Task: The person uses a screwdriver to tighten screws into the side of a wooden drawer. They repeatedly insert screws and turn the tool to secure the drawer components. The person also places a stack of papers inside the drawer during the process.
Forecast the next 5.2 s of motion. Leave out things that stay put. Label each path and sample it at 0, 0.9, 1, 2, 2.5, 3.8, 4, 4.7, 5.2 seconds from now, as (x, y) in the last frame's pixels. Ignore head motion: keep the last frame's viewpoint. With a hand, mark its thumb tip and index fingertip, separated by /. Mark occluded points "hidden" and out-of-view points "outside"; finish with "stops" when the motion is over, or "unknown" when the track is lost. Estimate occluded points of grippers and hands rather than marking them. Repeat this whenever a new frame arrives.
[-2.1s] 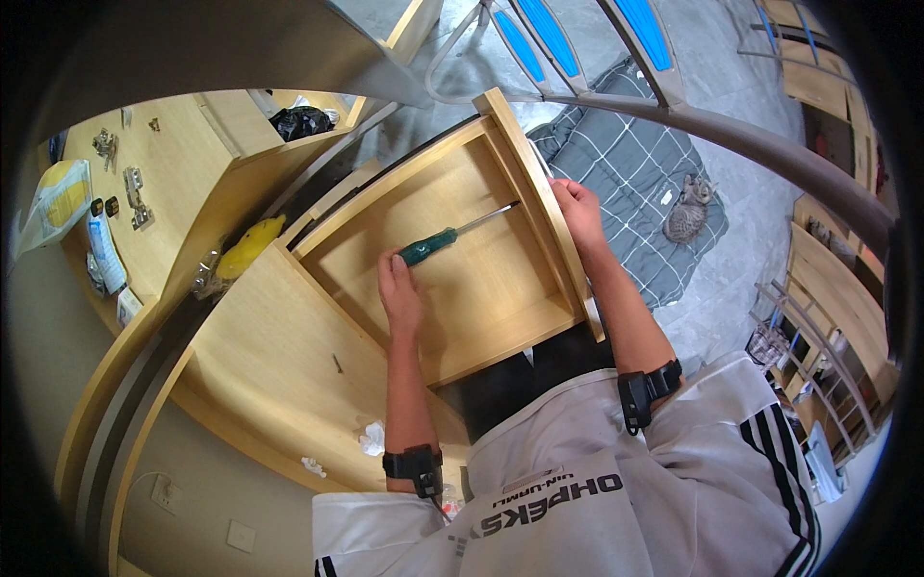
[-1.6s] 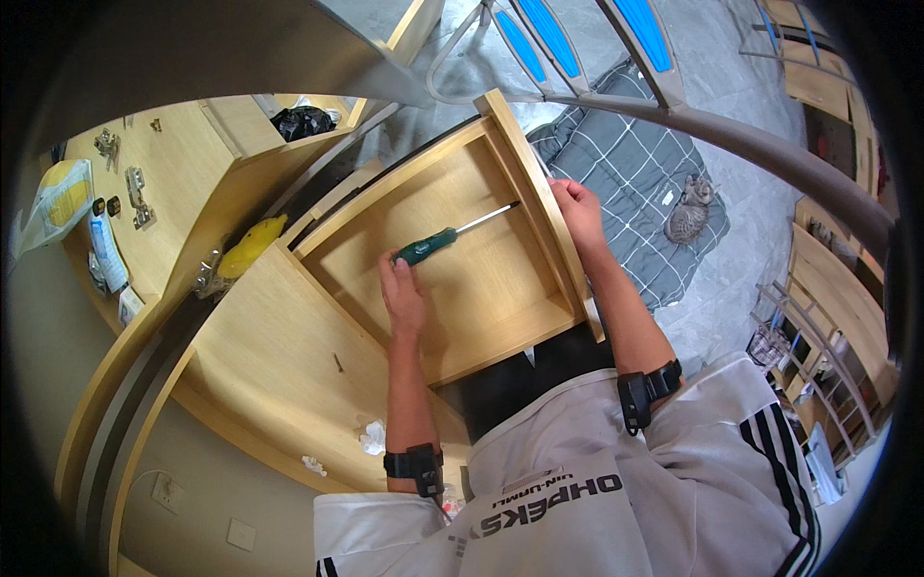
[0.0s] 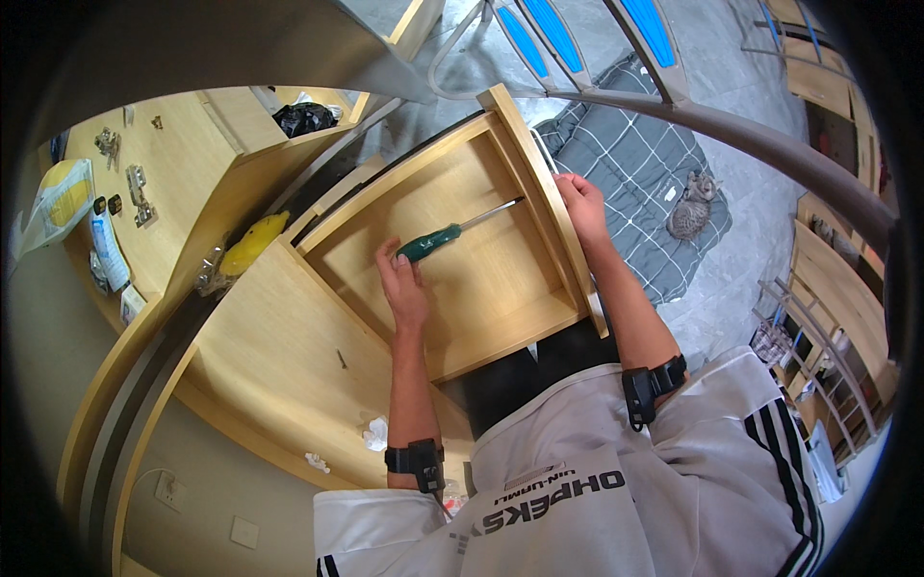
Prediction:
green-handled screwdriver: (453, 231) (459, 234) (460, 233) (478, 216) (485, 195) (314, 389) (323, 380) (331, 353) (335, 352)
silver metal drawer handle: (546, 154) (560, 148) (556, 150) (564, 152) (556, 158) (351, 330) (351, 337) (343, 341) (335, 346)
left hand: (394, 253)/(411, 251) (403, 250)/(420, 263) (416, 248)/(427, 260) (499, 230)/(496, 241) (506, 204)/(503, 199) (332, 370)/(330, 366) (336, 366)/(336, 364) (342, 356)/(339, 357) (345, 356)/(341, 357)
right hand: (553, 173)/(549, 185) (560, 174)/(551, 178) (560, 175)/(551, 179) (566, 185)/(567, 189) (562, 185)/(560, 192) (388, 343)/(393, 341) (387, 348)/(394, 347) (381, 363)/(393, 365) (376, 377)/(384, 375)

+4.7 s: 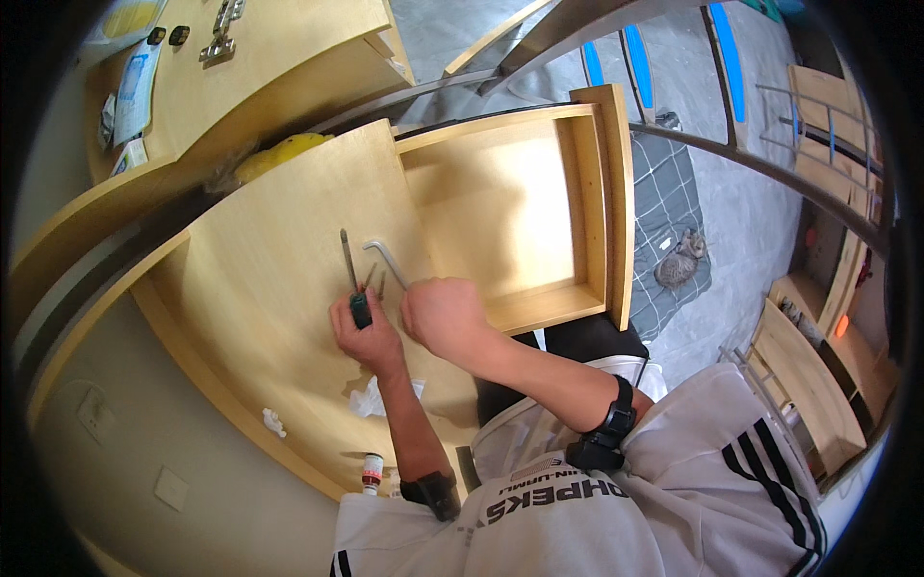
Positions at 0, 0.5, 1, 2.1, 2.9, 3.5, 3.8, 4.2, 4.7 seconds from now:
green-handled screwdriver: (354, 284) (358, 285) (310, 331) (327, 275) (311, 270) (313, 266) (310, 263) (304, 264) (279, 279)
light wooden drawer: (515, 219) (515, 219) (517, 223) hidden (454, 274) stops
light wooden drawer with handle: hidden hidden hidden hidden (490, 393) (486, 386) (505, 364) (499, 365) (488, 370)
left hand: (366, 290)/(360, 292) (369, 292)/(362, 292) (333, 308)/(340, 309) (342, 279)/(338, 292) (332, 279)/(328, 295) (332, 274)/(329, 292) (331, 271)/(323, 283) (327, 269)/(315, 276) (310, 275)/(303, 284)
right hand: (413, 306)/(424, 312) (400, 322)/(408, 322) (637, 227)/(641, 207) unknown

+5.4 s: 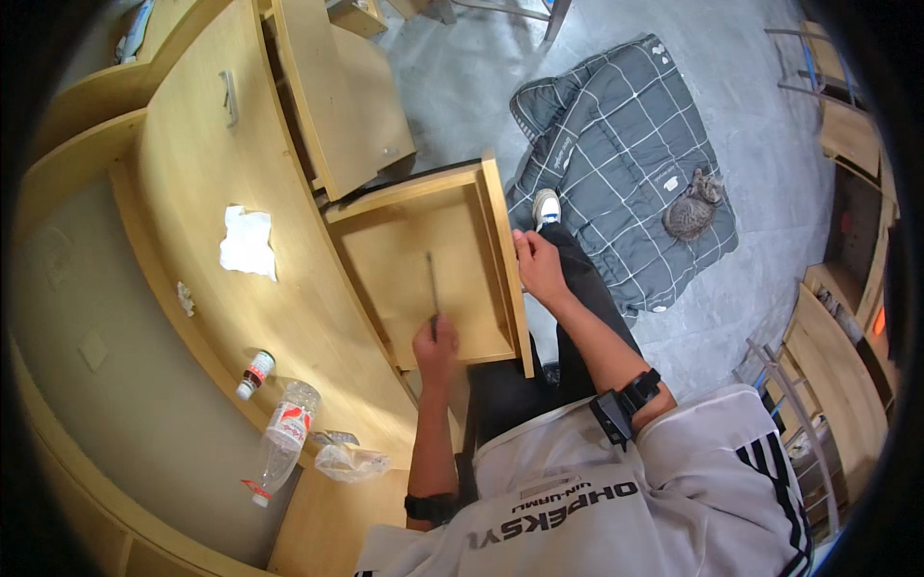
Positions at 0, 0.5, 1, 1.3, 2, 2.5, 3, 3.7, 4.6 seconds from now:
green-handled screwdriver: (435, 300) (482, 316) (466, 299) (476, 275) (474, 253) stops
light wooden drawer with handle: (430, 274) (464, 264) (453, 258) stops
left hand: (436, 312)/(448, 334) (469, 325)/(464, 332) (460, 314)/(457, 302) (461, 293)/(460, 276) (449, 270)/(444, 253) (450, 271)/(444, 256) (449, 269)/(442, 253) (449, 265)/(441, 253) (437, 262)/(434, 251)
right hand: (517, 234)/(521, 250) (564, 234)/(556, 235) (540, 285)/(537, 288) (506, 239)/(493, 251) (521, 226)/(505, 243) (521, 225)/(505, 244) (523, 226)/(504, 243) (523, 225)/(504, 243) (521, 233)/(498, 241)

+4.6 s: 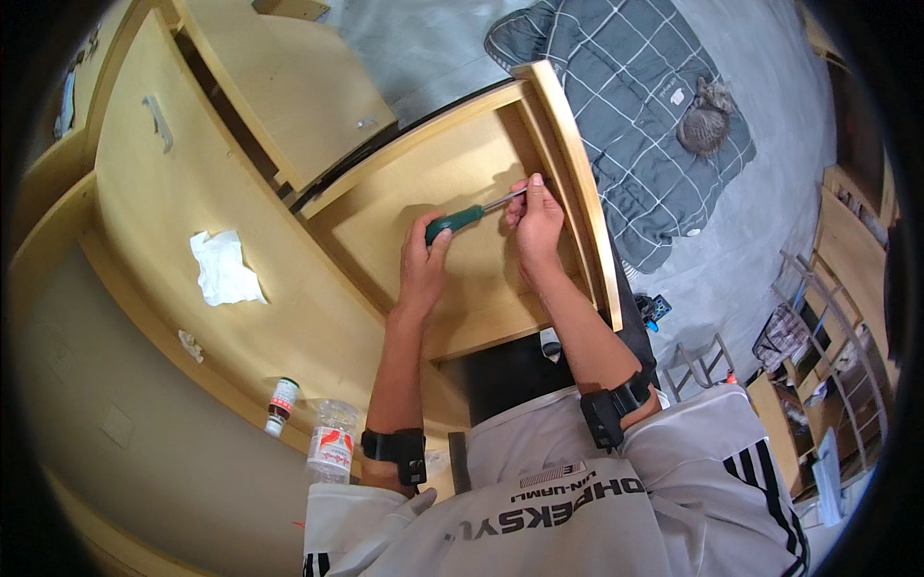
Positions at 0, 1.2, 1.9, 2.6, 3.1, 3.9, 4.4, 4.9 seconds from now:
left hand: (447, 232)/(441, 220) (410, 215)/(430, 235) (447, 229)/(437, 213) (405, 208)/(426, 220) (395, 217)/(421, 232) (395, 216)/(411, 239) (414, 221)/(428, 236) (447, 231)/(431, 218)
right hand: (537, 176)/(512, 191) (531, 178)/(507, 188) (533, 176)/(509, 189) (531, 170)/(510, 185) (525, 179)/(505, 189) (577, 169)/(565, 170) (613, 175)/(608, 169) (585, 164)/(582, 157)

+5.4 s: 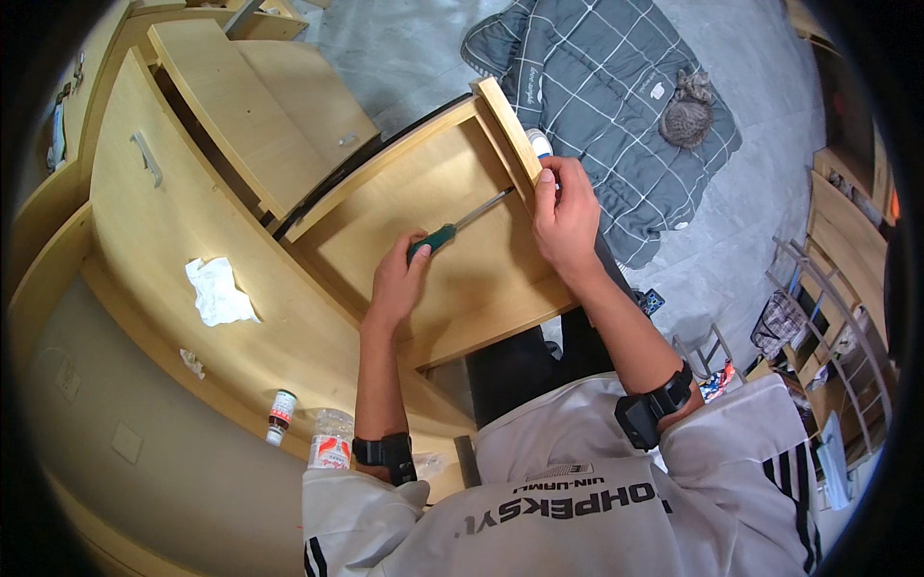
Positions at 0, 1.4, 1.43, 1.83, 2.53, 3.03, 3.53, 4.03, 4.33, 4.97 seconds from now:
left hand: (433, 254)/(421, 242) (429, 235)/(413, 223) (429, 235)/(414, 222) (436, 250)/(422, 232) (432, 243)/(423, 232) (437, 246)/(425, 233) (437, 241)/(429, 231) (432, 240)/(422, 230) stops
right hand: (546, 172)/(545, 169) (472, 196)/(453, 208) (472, 196)/(453, 208) (478, 194)/(459, 212) (485, 185)/(464, 203) (482, 229)/(472, 241) (552, 182)/(548, 177) (549, 181)/(540, 184) stops

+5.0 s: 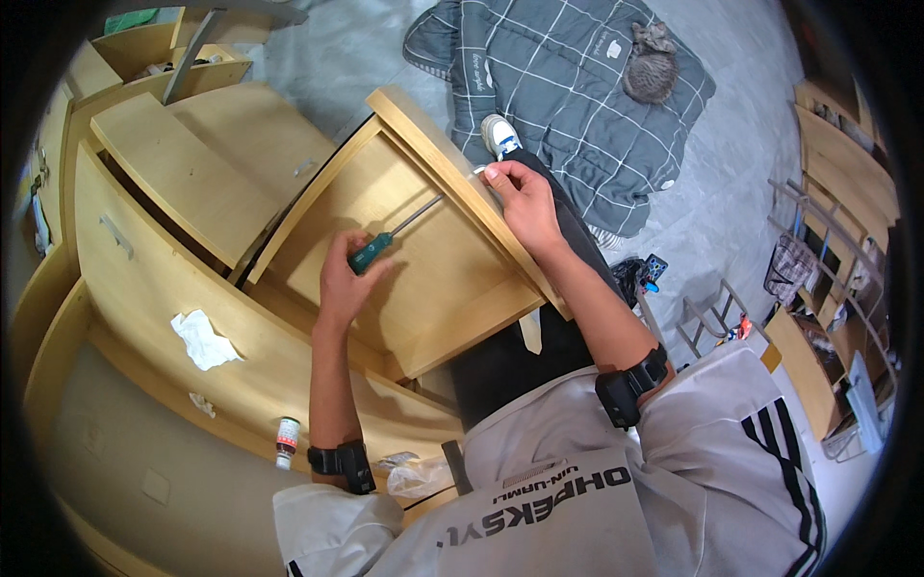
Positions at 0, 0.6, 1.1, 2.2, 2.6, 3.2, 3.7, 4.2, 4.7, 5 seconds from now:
green-handled screwdriver: (390, 235) (388, 235) (393, 240) (394, 234) (391, 234) (382, 239) (381, 240) (384, 238) (378, 250) (394, 206)
left hand: (379, 253)/(369, 244) (374, 253)/(362, 245) (386, 258)/(372, 258) (384, 252)/(377, 242) (379, 252)/(369, 244) (373, 257)/(366, 246) (370, 258)/(359, 248) (376, 256)/(365, 245) (388, 264)/(377, 275) (422, 208)/(427, 209)

